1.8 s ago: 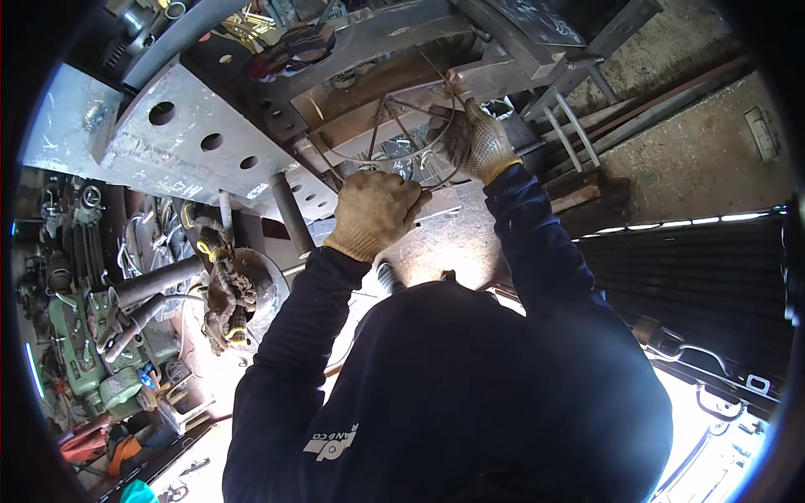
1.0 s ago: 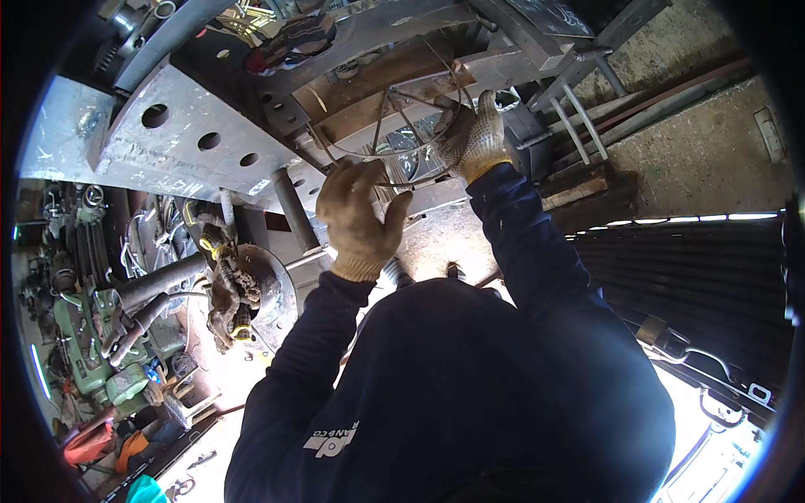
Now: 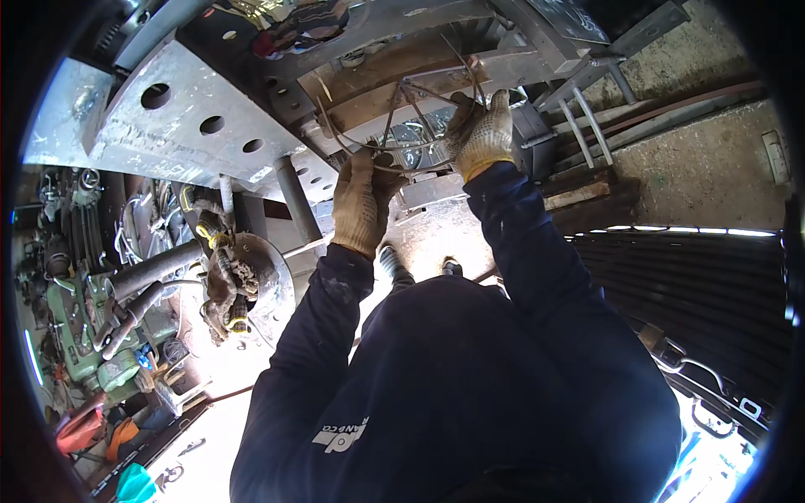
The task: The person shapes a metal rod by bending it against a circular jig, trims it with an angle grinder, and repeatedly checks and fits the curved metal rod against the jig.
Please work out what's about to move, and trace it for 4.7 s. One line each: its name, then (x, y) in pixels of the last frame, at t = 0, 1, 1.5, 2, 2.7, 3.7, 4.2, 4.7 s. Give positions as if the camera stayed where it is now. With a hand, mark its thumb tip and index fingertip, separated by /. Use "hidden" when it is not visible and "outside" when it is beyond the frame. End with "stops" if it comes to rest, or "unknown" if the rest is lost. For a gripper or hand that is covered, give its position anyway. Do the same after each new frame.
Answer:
curved metal rod: (407, 171) (410, 176) (400, 161) (400, 161) (393, 158) (399, 170) (414, 187) (458, 210)
left hand: (357, 153)/(377, 151) (362, 161)/(380, 159) (340, 139)/(370, 129) (337, 146)/(366, 143) (335, 148)/(365, 144) (334, 144)/(368, 139) (355, 166)/(375, 168) (386, 207)/(399, 193)
right hand: (511, 95)/(464, 93) (508, 97)/(456, 94) (511, 103)/(461, 101) (499, 105)/(458, 106) (496, 96)/(451, 95) (494, 99)/(452, 101) (494, 114)/(472, 120) (531, 136)/(503, 117)

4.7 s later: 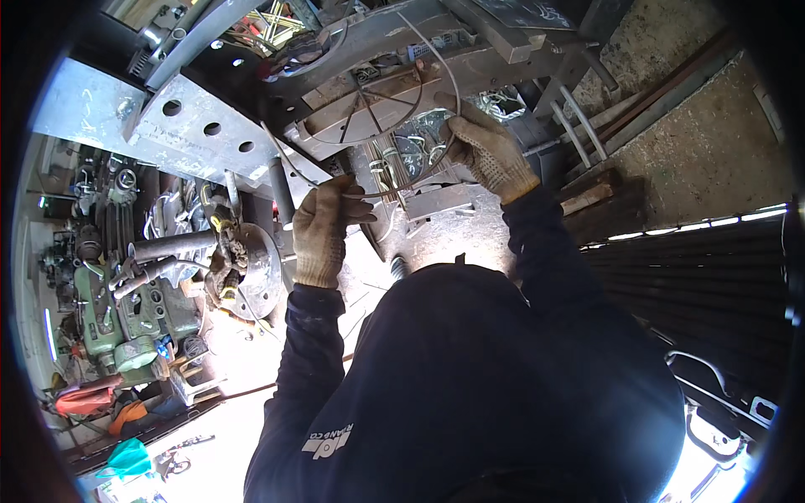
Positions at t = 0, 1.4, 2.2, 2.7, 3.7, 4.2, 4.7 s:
curved metal rod: (396, 190) (374, 141) (365, 137) (356, 122) (391, 183) (439, 146) (391, 197)
left hand: (327, 186)/(348, 179) (306, 130)/(331, 135) (303, 116)/(321, 116) (299, 87)/(318, 88) (306, 158)/(325, 146) (400, 170)/(380, 145) (342, 175)/(349, 170)
right hand: (459, 117)/(440, 107) (425, 97)/(426, 102) (414, 109)/(428, 95) (389, 122)/(397, 117) (448, 145)/(452, 128) (438, 225)/(440, 199) (448, 142)/(438, 143)

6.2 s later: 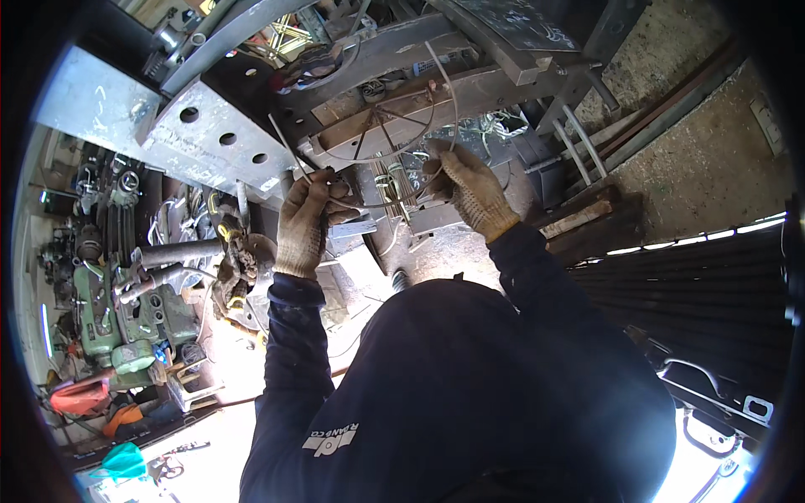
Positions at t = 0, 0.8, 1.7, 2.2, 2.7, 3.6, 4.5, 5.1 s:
curved metal rod: (384, 205) (407, 223) (403, 230) (411, 233) (411, 231) (417, 235) (421, 224) (358, 138)
left hand: (317, 182)/(331, 173) (314, 204)/(326, 186) (314, 210)/(319, 185) (312, 218)/(320, 184) (315, 213)/(309, 185) (321, 219)/(293, 190) (342, 219)/(308, 192) (370, 210)/(359, 186)
right hand: (447, 153)/(431, 149) (472, 150)/(459, 137) (474, 149)/(459, 135) (479, 147)/(462, 133) (474, 148)/(460, 135) (474, 154)/(466, 124) (468, 141)/(462, 125) (466, 176)/(457, 147)

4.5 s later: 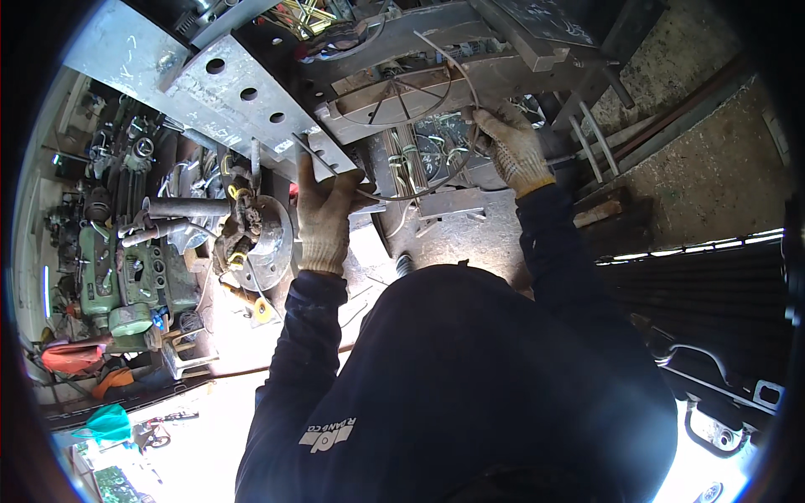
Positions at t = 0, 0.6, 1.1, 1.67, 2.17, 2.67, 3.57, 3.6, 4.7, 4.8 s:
curved metal rod: (428, 190) (372, 103) (324, 149) (340, 140) (363, 127) (483, 99) (415, 139) (413, 139) (412, 133) (412, 129)
left hand: (350, 177)/(319, 151) (377, 166)/(369, 143) (365, 177)/(363, 158) (410, 184)/(406, 167) (299, 103)/(318, 88) (430, 150)/(419, 108) (379, 145)/(383, 141) (379, 144)/(383, 139) (383, 141)/(390, 129) (383, 135)/(392, 123)
right hand: (479, 114)/(475, 100) (475, 151)/(468, 123) (475, 145)/(471, 132) (436, 148)/(430, 130) (431, 168)/(432, 153) (466, 132)/(452, 126) (446, 116)/(436, 120) (445, 115)/(435, 119) (442, 108)/(439, 115) (445, 111)/(441, 116)

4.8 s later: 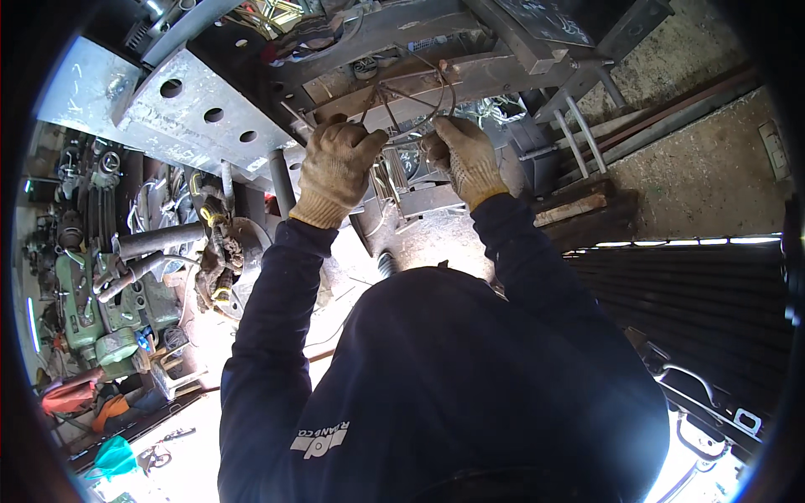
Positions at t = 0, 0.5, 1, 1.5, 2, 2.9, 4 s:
curved metal rod: (402, 143) (398, 152) (440, 76) (396, 52) (393, 45) (275, 202) (188, 310)
left hand: (371, 152)/(381, 138) (357, 161)/(369, 148) (330, 154)/(333, 137) (282, 142)/(311, 123) (300, 173)/(325, 144) (300, 319)/(302, 299) (220, 360)/(217, 350)
right hand: (438, 121)/(433, 125) (430, 132)/(429, 139) (496, 113)/(500, 97) (504, 95)/(487, 92) (514, 106)/(497, 97) (406, 188)/(383, 184) (216, 329)/(212, 318)

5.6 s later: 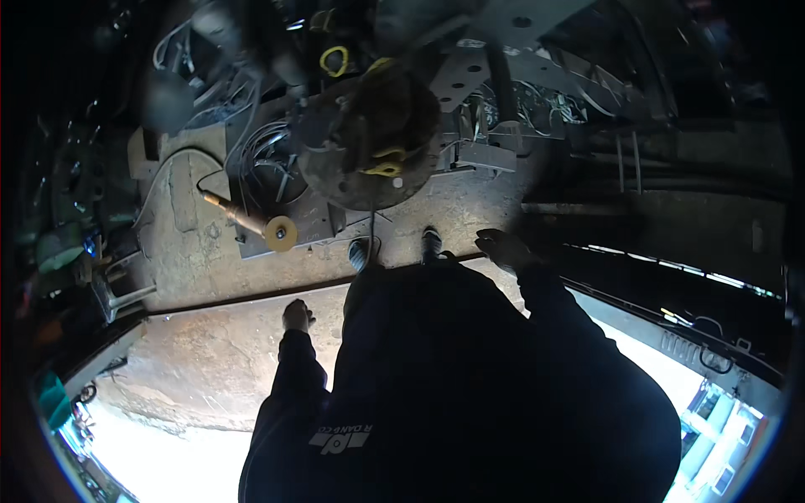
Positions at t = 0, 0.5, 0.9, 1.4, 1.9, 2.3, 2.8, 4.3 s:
straight metal rod: hidden hidden hidden hidden hidden (447, 154) (449, 155) (615, 159)
left hand: (301, 300)/(305, 302) (341, 291)/(338, 283) (374, 288)/(365, 279) (375, 281)/(364, 273) (374, 326)/(362, 319) (346, 376)/(341, 374) (342, 369)/(336, 367) (617, 150)/(612, 132)
right hand: (476, 241)/(477, 234) (511, 262)/(515, 270) (515, 250)/(518, 257) (516, 252)/(522, 258) (483, 224)/(486, 233) (441, 160)/(442, 159) (445, 171)/(447, 175) (626, 193)/(619, 174)

